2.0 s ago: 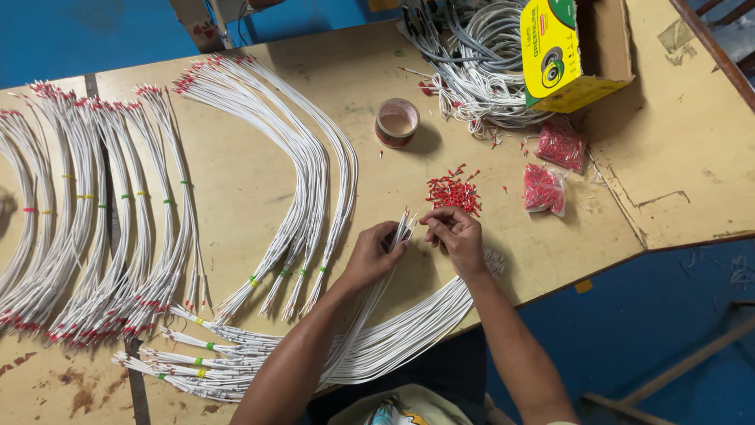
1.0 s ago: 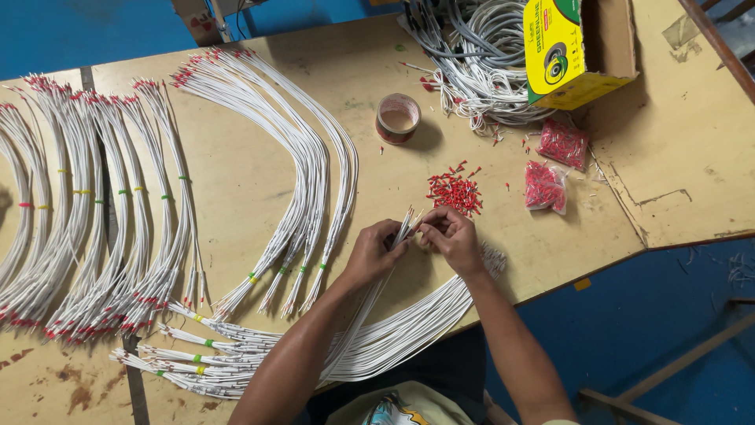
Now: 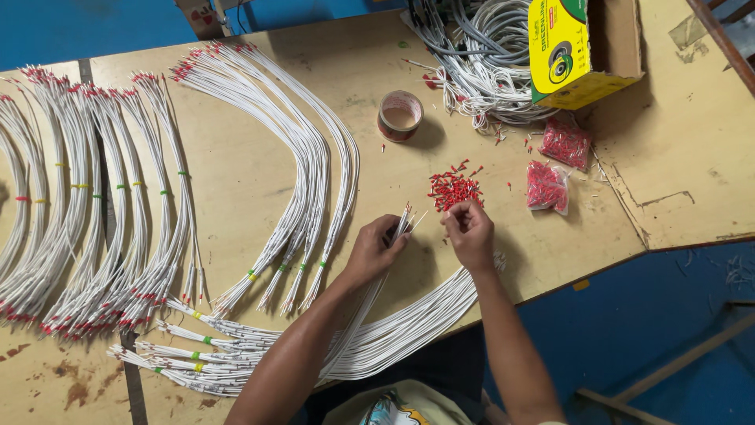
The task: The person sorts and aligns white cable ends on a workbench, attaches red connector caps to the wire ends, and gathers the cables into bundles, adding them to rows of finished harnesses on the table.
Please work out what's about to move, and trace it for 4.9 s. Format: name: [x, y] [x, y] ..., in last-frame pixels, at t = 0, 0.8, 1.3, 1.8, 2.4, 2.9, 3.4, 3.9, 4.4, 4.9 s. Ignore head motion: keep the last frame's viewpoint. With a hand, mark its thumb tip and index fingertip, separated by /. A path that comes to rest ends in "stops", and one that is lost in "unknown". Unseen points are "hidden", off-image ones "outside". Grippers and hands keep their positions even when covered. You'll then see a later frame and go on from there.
red connector cap: hidden hidden hidden hidden hidden [438, 212] [427, 217] [423, 222] [425, 222] hidden
right hand: [445, 214]/[448, 214] [443, 212]/[437, 210] [439, 216]/[437, 212] [440, 211]/[445, 211] [436, 211]/[444, 211] [440, 213]/[444, 210] [438, 215]/[434, 212] [433, 220]/[431, 214] [436, 218]/[433, 215] [442, 211]/[443, 207]

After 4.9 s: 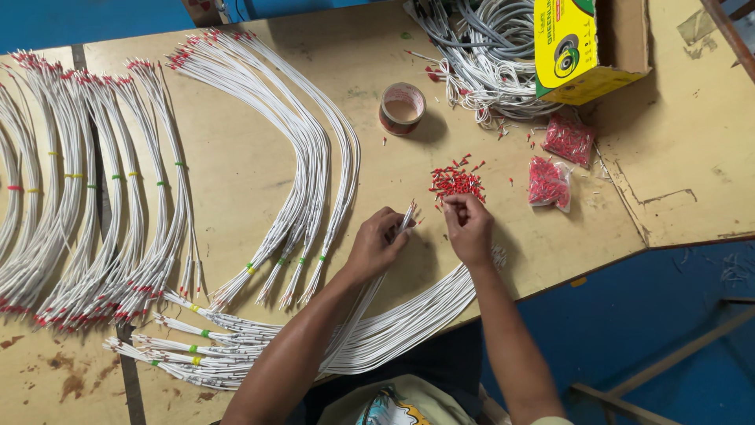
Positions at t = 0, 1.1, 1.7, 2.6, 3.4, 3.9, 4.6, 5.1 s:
bundle of white cables: [363, 300] [363, 300] [363, 300] [364, 299] [364, 301] [363, 301] [374, 286] [384, 255]
left hand: [408, 233]/[411, 223] [408, 238]/[408, 224] [406, 240]/[408, 225] [409, 234]/[411, 223] [409, 240]/[408, 225] [409, 240]/[408, 225] [416, 223]/[415, 214] [424, 207]/[422, 200]
right hand: [442, 206]/[443, 202] [438, 209]/[434, 204] [436, 213]/[433, 207] [441, 211]/[450, 212] [437, 211]/[436, 208] [435, 212]/[433, 211] [450, 199]/[461, 201] [450, 183]/[458, 187]

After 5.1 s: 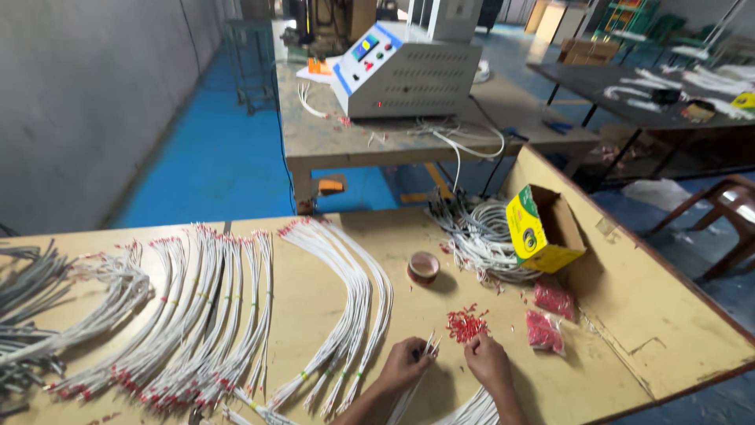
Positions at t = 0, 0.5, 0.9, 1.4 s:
bundle of white cables: [405, 399] [406, 382] [396, 387] outside
left hand: [441, 351]/[439, 346] [435, 349]/[432, 345] [426, 349]/[425, 348] [422, 370]/[421, 362]
right hand: [462, 336]/[470, 340] [454, 332]/[463, 336] [438, 323]/[437, 320] [437, 341]/[435, 337]

